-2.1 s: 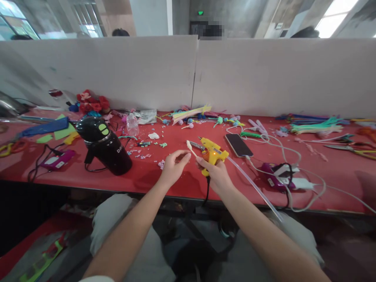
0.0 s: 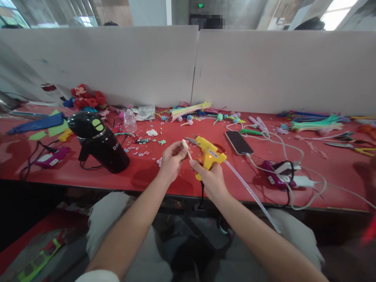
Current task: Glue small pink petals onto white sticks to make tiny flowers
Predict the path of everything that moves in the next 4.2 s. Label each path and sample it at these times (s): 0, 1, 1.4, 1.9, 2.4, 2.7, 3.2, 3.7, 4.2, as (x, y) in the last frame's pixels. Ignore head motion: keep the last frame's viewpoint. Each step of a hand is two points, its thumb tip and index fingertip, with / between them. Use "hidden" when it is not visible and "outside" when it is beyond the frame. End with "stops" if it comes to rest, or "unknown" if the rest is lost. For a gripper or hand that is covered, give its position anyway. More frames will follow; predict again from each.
yellow hot glue gun: (210, 153) (215, 163) (211, 166) (211, 166) (211, 166) (211, 166) (209, 158) (206, 153) (206, 152)
small white stick: (186, 148) (184, 158) (187, 159) (188, 160) (188, 160) (189, 160) (185, 159) (163, 152) (159, 147)
left hand: (191, 148)/(187, 143) (188, 157)/(185, 161) (191, 159)/(188, 167) (192, 160)/(188, 166) (191, 160)/(188, 165) (191, 161)/(188, 166) (188, 160)/(184, 165) (166, 159)/(164, 157) (160, 153)/(158, 155)
right hand: (190, 160)/(196, 161) (206, 166)/(209, 171) (202, 169)/(204, 172) (204, 169)/(204, 171) (203, 169)/(201, 168) (203, 169)/(202, 169) (202, 161)/(201, 159) (203, 167)/(210, 159) (183, 172)/(181, 172)

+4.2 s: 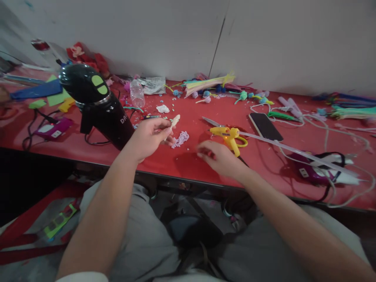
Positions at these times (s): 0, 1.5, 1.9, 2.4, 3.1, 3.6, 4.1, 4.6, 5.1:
small white stick: (175, 122) (175, 120) (202, 133) (212, 135) (220, 138) (217, 136) (222, 140) stops
small pink petal: hidden hidden (209, 151) (214, 149) (219, 151) (227, 144) (227, 142) stops
left hand: (175, 130)/(173, 132) (175, 127)/(176, 128) (201, 137)/(201, 141) (213, 143)/(210, 143) (226, 147)/(215, 145) (220, 144)/(216, 141) (222, 147)/(220, 145) (219, 148)/(220, 148) (219, 149)/(221, 149)
right hand: (200, 154)/(196, 154) (190, 142)/(186, 143) (209, 150)/(207, 152) (218, 151)/(213, 153) (220, 149)/(219, 156) (231, 143)/(229, 147) stops

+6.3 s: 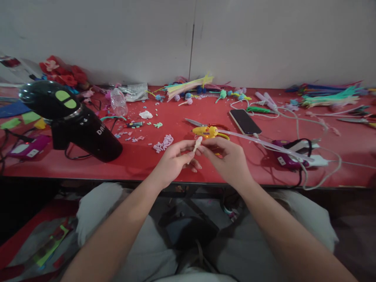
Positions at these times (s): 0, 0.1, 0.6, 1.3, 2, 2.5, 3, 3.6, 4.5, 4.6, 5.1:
small pink petal: (200, 140) (200, 140) (198, 140) (200, 142) (200, 143) (201, 143) (201, 143) (200, 147) stops
left hand: (199, 152)/(202, 147) (200, 152)/(203, 148) (200, 144)/(198, 144) (204, 147)/(201, 148) (204, 147)/(201, 148) (204, 148)/(202, 149) (203, 149)/(202, 149) (197, 148)/(200, 153) stops
right hand: (200, 149)/(199, 146) (199, 149)/(200, 147) (201, 147)/(202, 147) (204, 146)/(200, 148) (205, 146)/(200, 149) (206, 147)/(200, 149) (207, 147)/(203, 149) (207, 148)/(202, 149) (207, 150)/(202, 153) stops

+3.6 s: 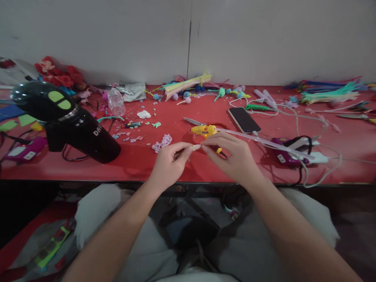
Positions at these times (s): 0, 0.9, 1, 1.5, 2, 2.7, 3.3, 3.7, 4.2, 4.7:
yellow hot glue gun: (207, 131) (207, 131) (207, 131) (207, 131) (207, 131) (209, 134) (206, 142) (204, 142) (204, 141) (209, 135)
small white stick: (196, 147) (195, 149) (195, 149) (195, 150) (190, 145) (176, 141) (174, 141) (174, 141) (173, 142) (157, 136)
left hand: (195, 147)/(199, 152) (194, 149)/(198, 154) (194, 150)/(197, 154) (194, 149)/(198, 154) (187, 145)/(192, 148) (171, 141)/(171, 150) (168, 142)/(169, 150) (169, 142)/(170, 149) (168, 142)/(167, 150) (154, 136)/(152, 147)
right hand: (205, 147)/(200, 148) (205, 149)/(200, 152) (205, 150)/(199, 152) (206, 150)/(198, 153) (208, 148)/(211, 157) (203, 145)/(205, 143) (197, 148)/(201, 157) (196, 148)/(201, 157) (196, 148)/(202, 157) (201, 141)/(202, 139)

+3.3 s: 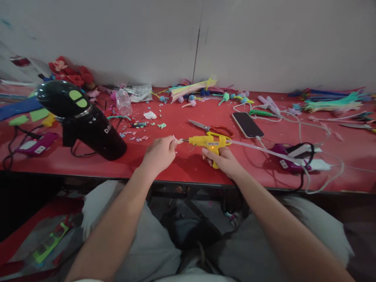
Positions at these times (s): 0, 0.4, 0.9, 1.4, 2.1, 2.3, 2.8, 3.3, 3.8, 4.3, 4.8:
yellow hot glue gun: (211, 143) (210, 143) (210, 143) (214, 137) (212, 135) stops
small white stick: (179, 142) (180, 142) (179, 142) (164, 136) (159, 134) (158, 134) (158, 135) (182, 137) (193, 142) (192, 141) (195, 144)
small pink petal: hidden hidden hidden hidden hidden hidden hidden (193, 154) (202, 152) (198, 151) (194, 154)
left hand: (174, 142)/(174, 150) (175, 142)/(175, 149) (174, 142)/(172, 150) (161, 136)/(159, 146) (155, 134)/(152, 145) (154, 135)/(153, 144) (156, 136)/(152, 145) (181, 135)/(181, 146) (191, 142)/(189, 154) (193, 140)/(192, 153) (196, 143)/(193, 158)
right hand: (202, 149)/(205, 159) (201, 149)/(206, 158) (201, 149)/(206, 158) (206, 143)/(207, 141) (189, 158)/(189, 161) (171, 147)/(166, 147) (176, 148)/(173, 150) (196, 154)/(197, 155) (201, 151)/(204, 153) (200, 150)/(201, 150) (197, 155)/(194, 155)

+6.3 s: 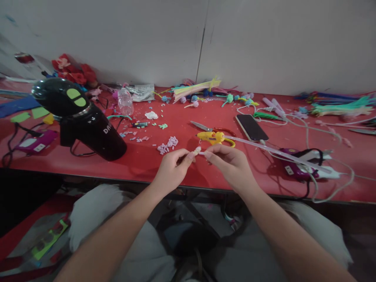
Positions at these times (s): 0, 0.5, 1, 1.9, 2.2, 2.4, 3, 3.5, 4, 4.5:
small white stick: (197, 151) (198, 153) (198, 155) (198, 154) (197, 154) (197, 154) (186, 149) (183, 154) (182, 156) (182, 152)
left hand: (196, 153)/(194, 164) (198, 154)/(195, 165) (199, 155)/(197, 165) (199, 155)/(197, 164) (199, 155)/(198, 161) (197, 154)/(198, 158) (183, 151)/(184, 153) (183, 154)/(184, 157) (180, 155)/(182, 158) (182, 152)/(180, 158)
right hand: (204, 153)/(205, 156) (204, 153)/(204, 156) (205, 153)/(205, 156) (206, 155)/(205, 155) (207, 155)/(206, 157) (209, 152)/(218, 166) (209, 147)/(213, 149) (205, 150)/(208, 150) stops

